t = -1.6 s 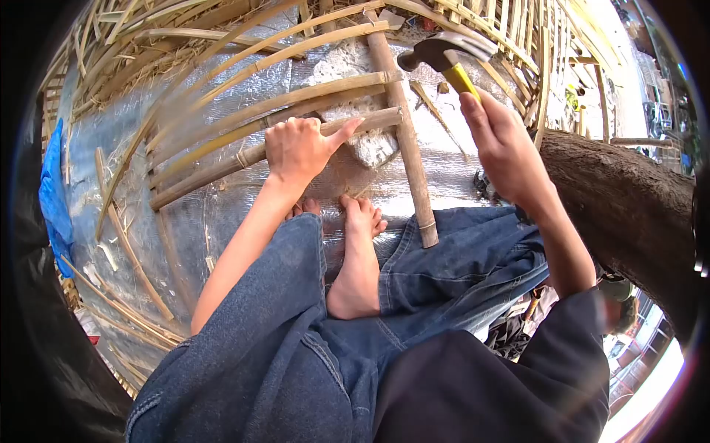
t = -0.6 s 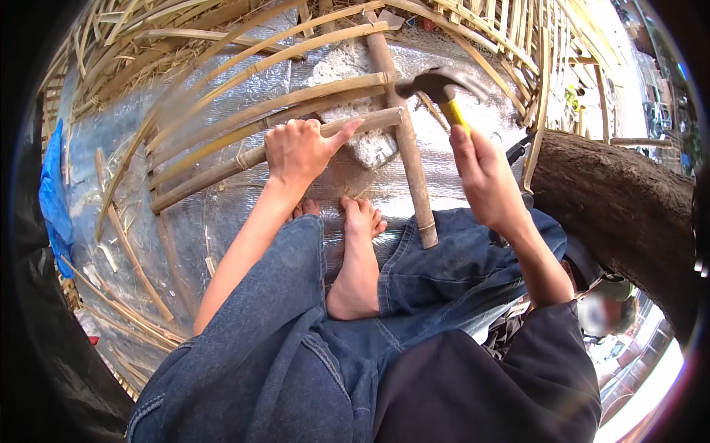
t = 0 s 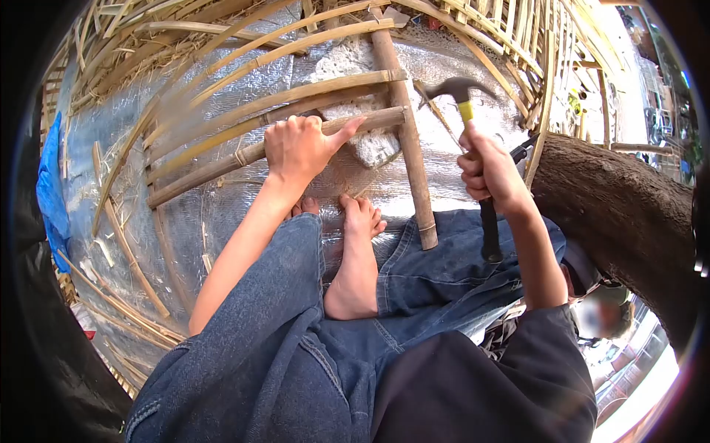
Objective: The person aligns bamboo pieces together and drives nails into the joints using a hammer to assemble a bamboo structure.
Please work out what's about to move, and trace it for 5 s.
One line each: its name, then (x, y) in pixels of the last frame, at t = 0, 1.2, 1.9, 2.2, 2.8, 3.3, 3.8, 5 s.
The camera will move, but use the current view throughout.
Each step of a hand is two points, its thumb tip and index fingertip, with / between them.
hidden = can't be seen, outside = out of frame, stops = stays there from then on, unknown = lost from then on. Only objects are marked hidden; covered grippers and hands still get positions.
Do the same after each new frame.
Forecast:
claw hammer with yellow and black handle: (473, 138) (436, 148) (427, 104) (420, 109) (421, 109) (419, 111) (420, 111) (451, 120)
right hand: (472, 123)/(468, 151) (427, 152)/(441, 154) (399, 118)/(406, 110) (394, 128)/(395, 109) (396, 120)/(397, 111) (396, 113)/(399, 110) (399, 112)/(402, 110) (446, 127)/(457, 136)

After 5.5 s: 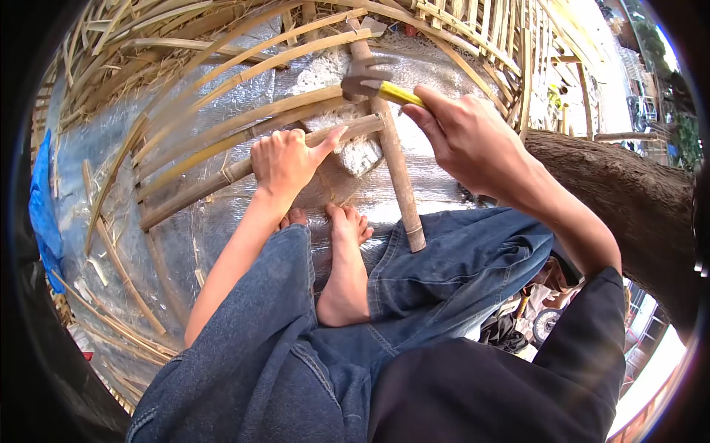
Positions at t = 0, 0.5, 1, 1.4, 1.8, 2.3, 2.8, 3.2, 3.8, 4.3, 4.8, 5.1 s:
claw hammer with yellow and black handle: (419, 102) (427, 103) (449, 77) (437, 71) (423, 61) (430, 114) (435, 80) (441, 90) (448, 93) (465, 99) (415, 89) (432, 85)
right hand: (408, 110)/(432, 124) (421, 102)/(436, 127) (437, 97)/(446, 126) (429, 81)/(439, 99) (414, 73)/(435, 98) (416, 106)/(439, 128) (426, 87)/(444, 118) (425, 110)/(443, 134) (427, 107)/(453, 140) (448, 108)/(466, 133) (404, 100)/(436, 123) (419, 97)/(443, 121)

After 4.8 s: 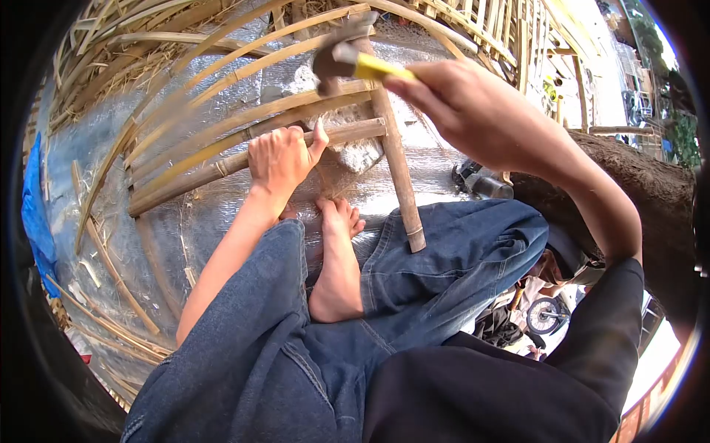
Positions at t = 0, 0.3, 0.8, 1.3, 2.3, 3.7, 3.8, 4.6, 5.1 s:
claw hammer with yellow and black handle: (408, 78) (426, 74) (438, 98) (442, 119) (444, 159) (415, 102) (416, 93) (399, 36) (396, 66)
bamboo slat with a node: (253, 157) (253, 158) (256, 157) (256, 159) (261, 172) (243, 168) stops
bamboo frame of poles and slats: (252, 114) (252, 114) (252, 114) (252, 114) (252, 114) (252, 114) (252, 114) (252, 114) (233, 116)
left hand: (320, 127)/(293, 144) (323, 127)/(294, 144) (323, 127)/(297, 143) (326, 126)/(298, 143) (329, 130)/(300, 152) (330, 138)/(293, 149) stops
right hand: (397, 89)/(430, 113) (413, 86)/(438, 111) (426, 101)/(457, 129) (431, 121)/(456, 141) (410, 173)/(436, 157) (411, 102)/(421, 115) (408, 93)/(430, 113) (388, 49)/(417, 85) (372, 93)/(386, 77)

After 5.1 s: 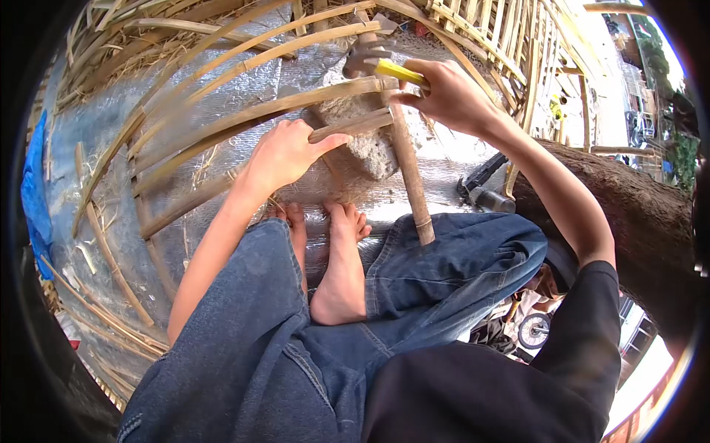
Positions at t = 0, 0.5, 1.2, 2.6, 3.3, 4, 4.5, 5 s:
claw hammer with yellow and black handle: (417, 78) (409, 94) (412, 118) (413, 138) (371, 176) (359, 187) (423, 164) (447, 129)
bamboo slat with a node: (262, 164) (262, 164) (259, 166) (248, 190) (215, 213) stops
bamboo frame of poles and slats: (255, 112) (255, 94) (256, 103) (272, 95) (262, 73) (251, 82) (230, 87) (230, 87)
left hand: (345, 141)/(302, 149) (347, 140)/(305, 154) (337, 142)/(299, 153) (316, 209)/(331, 208) (348, 201)/(347, 179) (350, 207)/(351, 194) (241, 212)/(247, 213) (249, 214)/(255, 211)
right hand: (393, 102)/(406, 87) (386, 112)/(392, 104) (387, 140)/(391, 128) (406, 137)/(413, 129) (372, 191)/(370, 174) (350, 209)/(361, 175) (388, 183)/(421, 171) (420, 144)/(438, 135)

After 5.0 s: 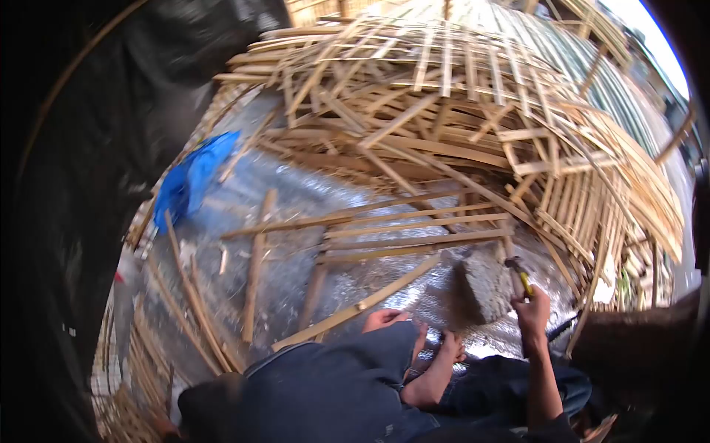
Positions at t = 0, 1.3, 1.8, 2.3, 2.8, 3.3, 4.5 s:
claw hammer with yellow and black handle: (529, 292) (446, 315) (400, 263) (437, 253) (441, 254) (436, 256) (443, 202)
wide bamboo strip: hidden hidden hidden (373, 174) (373, 175) (346, 196) (330, 202)
left hand: (403, 312)/(404, 314) (412, 320)/(415, 319) (362, 272)/(364, 274) (335, 163)/(337, 152) (326, 165)/(326, 162) (318, 199)/(315, 195) (412, 209)/(418, 209)
right hand: (513, 300)/(524, 296) (420, 322)/(440, 320) (377, 270)/(392, 269) (415, 258)/(433, 256) (421, 256)/(438, 253) (416, 259)/(432, 256) (423, 203)/(434, 203)

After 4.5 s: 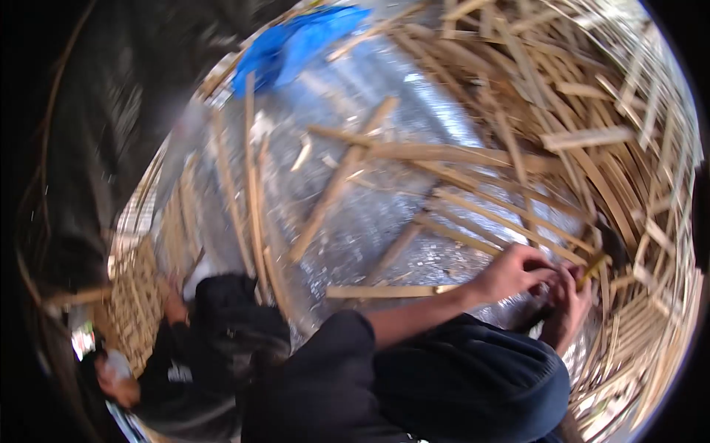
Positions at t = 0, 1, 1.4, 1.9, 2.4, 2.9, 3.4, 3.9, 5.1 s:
claw hammer with yellow and black handle: (579, 285) (519, 241) (537, 252) (530, 248) (533, 249) (542, 264) (538, 263) (538, 265) (599, 346)
narrow bamboo slat: (257, 216) (255, 227) (260, 251) (271, 234) (290, 238) stops
narrow bamboo slat: (265, 221) (265, 221) (265, 221) (265, 221) (265, 221) (256, 203) (267, 197) (262, 177) (489, 282)
left hand: (554, 277)/(557, 276) (279, 288)/(269, 284) (267, 292)/(274, 287) (280, 285)/(289, 277) (274, 257)/(269, 248) (261, 213)/(251, 204) (263, 197)/(261, 196) (259, 162)/(263, 161) (495, 296)/(500, 285)
right hand: (564, 268)/(571, 274) (502, 231)/(513, 236) (521, 238)/(535, 247) (514, 238)/(524, 243) (518, 241)/(528, 244) (529, 253)/(537, 257) (523, 252)/(532, 258) (523, 253)/(532, 259) (607, 327)/(612, 324)

